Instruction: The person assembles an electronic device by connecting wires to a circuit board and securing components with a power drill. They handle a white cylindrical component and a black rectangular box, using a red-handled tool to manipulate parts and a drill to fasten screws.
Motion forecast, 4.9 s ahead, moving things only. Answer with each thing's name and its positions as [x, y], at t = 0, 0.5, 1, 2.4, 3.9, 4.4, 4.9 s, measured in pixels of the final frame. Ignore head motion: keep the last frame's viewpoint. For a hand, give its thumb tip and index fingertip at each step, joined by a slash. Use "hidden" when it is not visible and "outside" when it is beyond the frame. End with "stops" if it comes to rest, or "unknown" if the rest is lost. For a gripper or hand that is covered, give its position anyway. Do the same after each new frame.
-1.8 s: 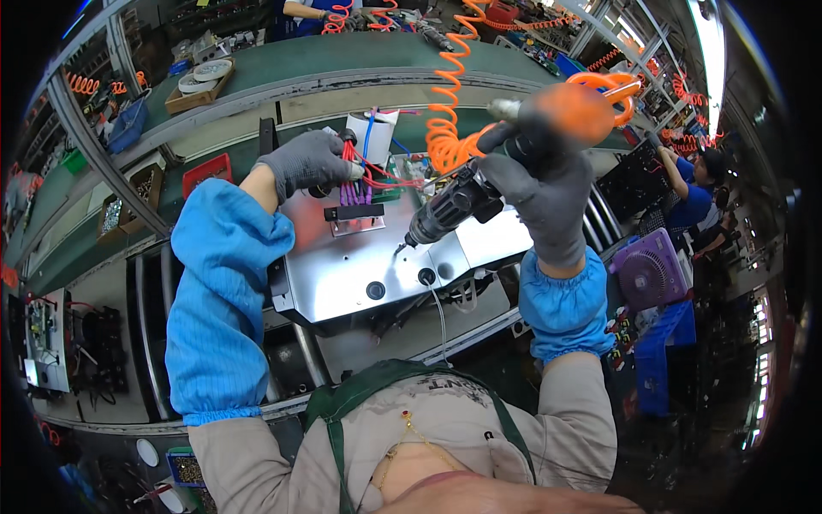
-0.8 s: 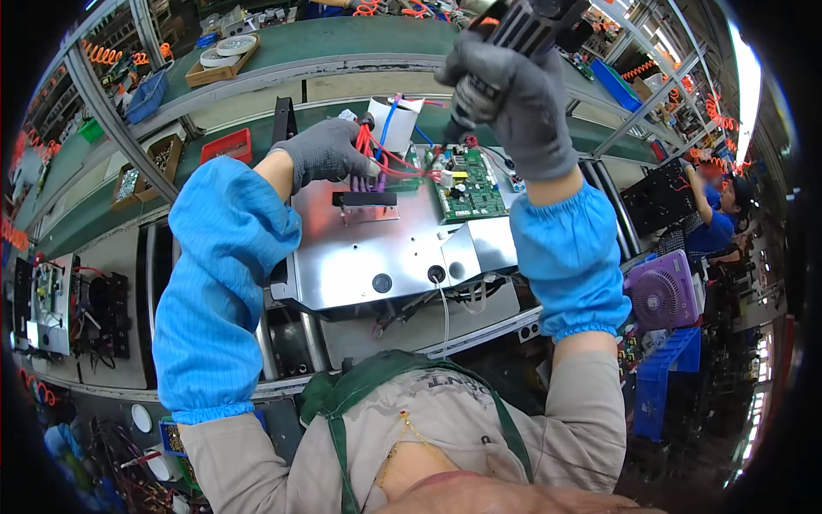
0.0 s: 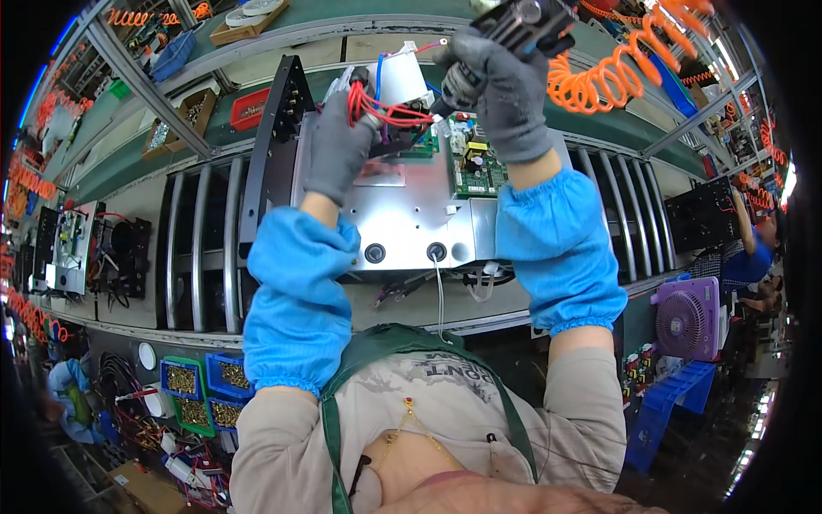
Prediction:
pneumatic screwdriver: [498, 49] [485, 49] [470, 51] [435, 60] [386, 44] [373, 29] [371, 38]
red wire bundle with white connector: [375, 111] [362, 114] [365, 119] [384, 127] [386, 143] [378, 150] [406, 143]
left hand: [381, 113]/[370, 100] [380, 123]/[368, 118] [381, 122]/[370, 117] [385, 130]/[375, 122] [360, 141]/[358, 127] [352, 151]/[344, 125] [372, 140]/[367, 133]
right hand: [459, 46]/[448, 50] [450, 52]/[447, 48] [438, 54]/[428, 67] [399, 60]/[403, 48] [356, 94]/[370, 69] [357, 84]/[371, 59] [347, 92]/[362, 64]

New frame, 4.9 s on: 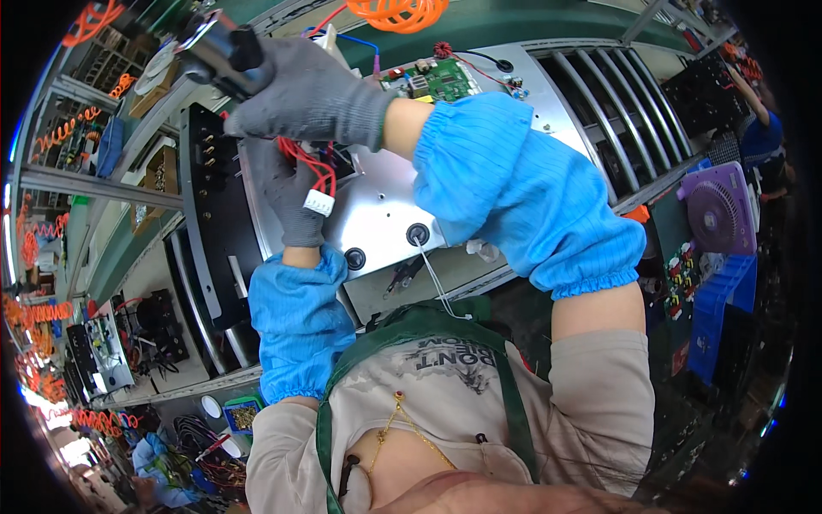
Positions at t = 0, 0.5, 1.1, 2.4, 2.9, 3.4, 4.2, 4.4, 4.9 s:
pneumatic screwdriver: [231, 62] [273, 55] [209, 97] [230, 98] [230, 116] [224, 121] [213, 118] [218, 113] [220, 109]
red wire bundle with white connector: [306, 159] [296, 164] [251, 201] stops
left hand: [306, 145]/[299, 139] [315, 144]/[306, 143] [335, 204]/[289, 170] [329, 195]/[312, 185] [327, 194]/[313, 183] [331, 194]/[304, 182] [326, 196]/[293, 173] stops
right hand: [233, 132]/[241, 88] [251, 127]/[264, 93] [152, 54]/[169, 41] [209, 160]/[214, 142] [216, 184]/[214, 162] [217, 196]/[216, 173] [204, 170]/[208, 158] [206, 173]/[213, 155] [210, 170]/[214, 152]

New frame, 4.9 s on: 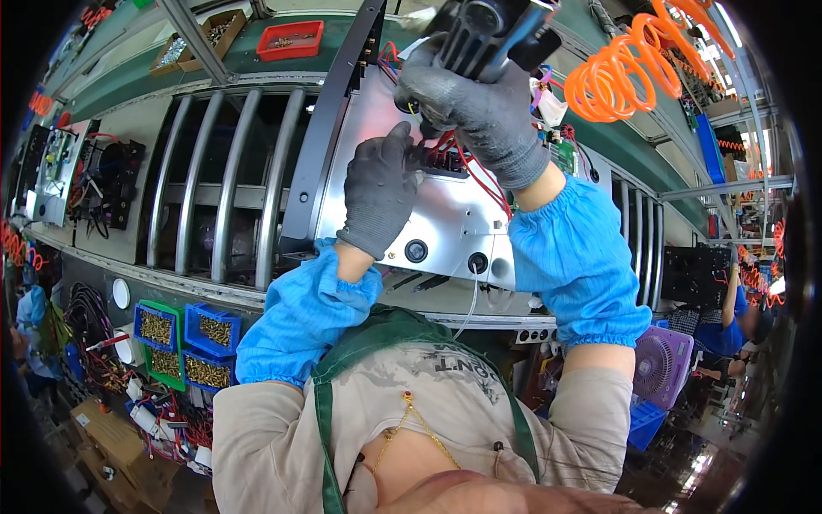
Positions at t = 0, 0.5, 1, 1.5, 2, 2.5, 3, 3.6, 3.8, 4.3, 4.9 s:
pneumatic screwdriver: [473, 45] [472, 45] [473, 42] [472, 42] [473, 40] [630, 93] [585, 103] [569, 92] [571, 92] [569, 89] [630, 161]
red wire bundle with white connector: [471, 167] [471, 167] [471, 167] [471, 167] [471, 167] [471, 167] [471, 167] [471, 167] [471, 167] [454, 125] [463, 140]
left hand: [408, 174]/[403, 128] [408, 172]/[403, 115] [389, 161]/[373, 120] [389, 155]/[379, 126] [394, 154]/[384, 126] [399, 152]/[392, 126] [396, 156]/[389, 127] [400, 159]/[394, 130] [427, 176]/[435, 148] [458, 148]/[452, 144] [559, 133]/[565, 86]
right hand: [410, 78]/[410, 64] [415, 72]/[414, 65] [417, 62]/[417, 53] [412, 66]/[413, 53] [415, 63]/[414, 55] [572, 88]/[561, 79] [517, 112]/[517, 96] [518, 109]/[511, 79] [514, 103]/[509, 77] [511, 102]/[511, 84] [584, 174]/[597, 151]

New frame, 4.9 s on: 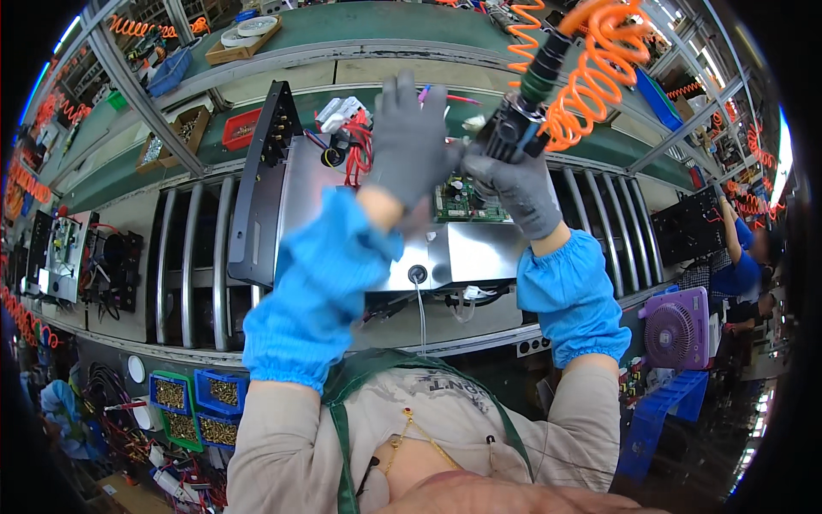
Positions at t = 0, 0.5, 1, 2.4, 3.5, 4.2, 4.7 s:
pneumatic screwdriver: [514, 128] [520, 122] [523, 126] [522, 123] [575, 121] [542, 125] [545, 150]
white cylindrical capacitor with leads: hidden [403, 174] [374, 263] [363, 265] [368, 257] stops
left hand: [452, 136]/[438, 94] [398, 207]/[381, 142] [329, 293]/[358, 257] [358, 314]/[357, 291] [224, 422]/[213, 419] [218, 428]/[214, 428] [209, 415]/[212, 408]
right hand: [473, 159]/[481, 135] [486, 146]/[489, 138] [491, 145]/[490, 139] [494, 150]/[487, 126] [545, 132]/[535, 134] [513, 142]/[514, 140] [510, 156]/[510, 138]

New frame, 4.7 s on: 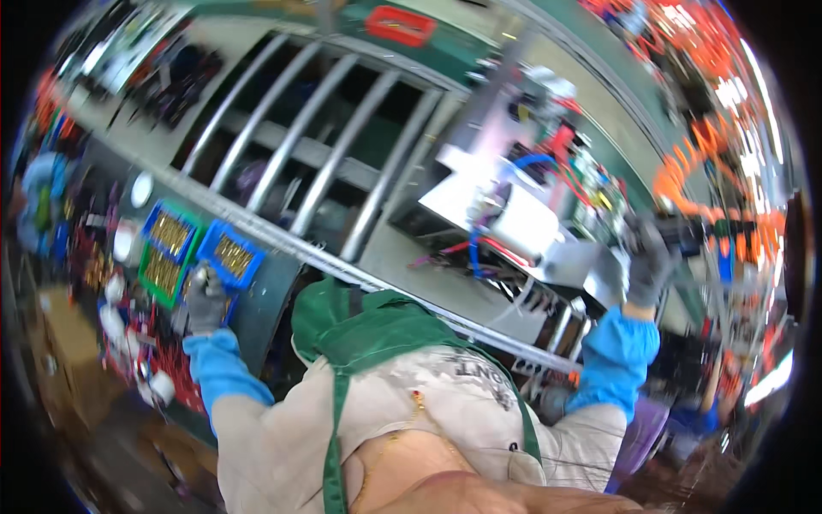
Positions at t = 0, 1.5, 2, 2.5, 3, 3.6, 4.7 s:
pneumatic screwdriver: [670, 236] [705, 294] [665, 193] [651, 186] [648, 184] stops
white cylindrical capacitor with leads: [524, 224] [524, 224] [521, 216] [528, 203] stops
brass screw: hidden [607, 255] [603, 234] [599, 238] [599, 236] hidden hidden
left hand: [207, 275]/[213, 269] [482, 206]/[494, 187] [490, 236]/[525, 179] [505, 230]/[532, 168] [501, 227]/[523, 168] [502, 228]/[527, 170] [497, 225]/[525, 168]
right hand: [648, 222]/[652, 208] [701, 275]/[691, 258] [637, 184]/[635, 174] [626, 183]/[627, 167] [620, 187]/[622, 165] [615, 184]/[613, 169] [618, 186]/[610, 170]

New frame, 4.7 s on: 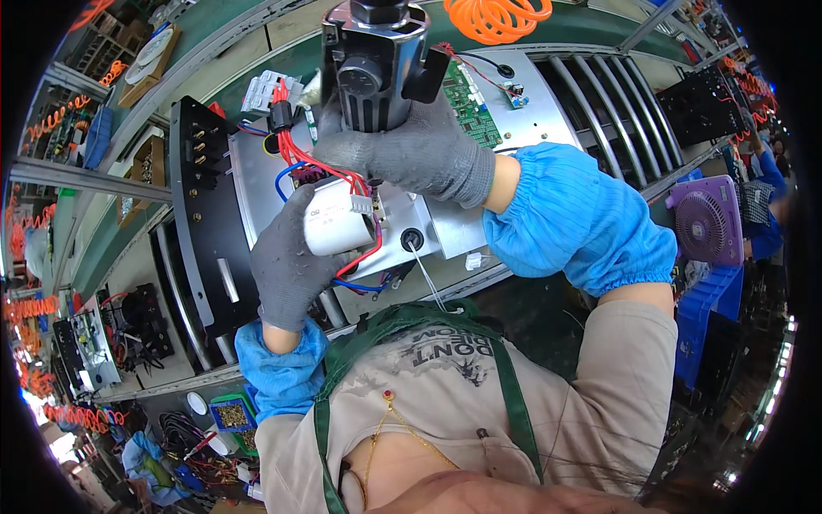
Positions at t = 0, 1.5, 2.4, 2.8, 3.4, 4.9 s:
pneumatic screwdriver: [370, 80] [253, 135] [266, 145] [274, 133] [183, 187] [220, 165]
brass screw: hidden hidden [301, 252] [304, 248] [217, 291] hidden
left hand: [351, 250]/[310, 190] [285, 270]/[303, 237] [287, 264]/[298, 238] [287, 262]/[307, 242] [357, 258]/[342, 252] [356, 258]/[343, 259]
right hand: [326, 153]/[326, 126] [229, 132]/[226, 163] [252, 131]/[247, 143] [261, 119]/[249, 134] [189, 224]/[197, 210] [215, 223]/[212, 199]

